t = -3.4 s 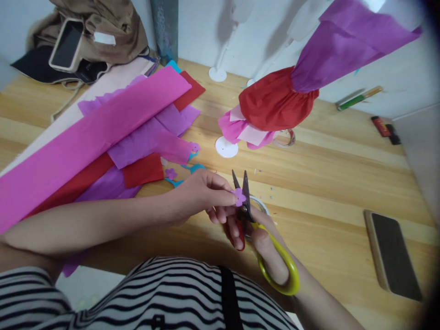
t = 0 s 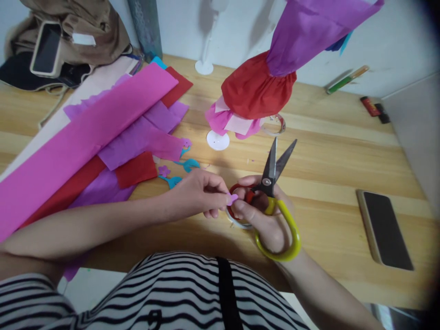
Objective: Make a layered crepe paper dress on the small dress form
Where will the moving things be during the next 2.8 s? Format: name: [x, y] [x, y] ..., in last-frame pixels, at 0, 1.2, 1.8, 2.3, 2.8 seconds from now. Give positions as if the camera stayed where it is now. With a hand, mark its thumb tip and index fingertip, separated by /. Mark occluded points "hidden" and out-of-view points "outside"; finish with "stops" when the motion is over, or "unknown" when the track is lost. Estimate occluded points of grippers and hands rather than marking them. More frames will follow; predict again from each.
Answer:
scissors with yellow and red handles: [267, 192] [234, 212] stops
small purple paper flower: [232, 199] [219, 181] stops
left hand: [233, 200]/[227, 204] [214, 181]/[212, 188] [212, 183]/[212, 188] stops
right hand: [234, 200]/[240, 184] [236, 219]/[213, 212] [236, 221]/[213, 212] [234, 219]/[216, 216] [231, 219]/[215, 215]

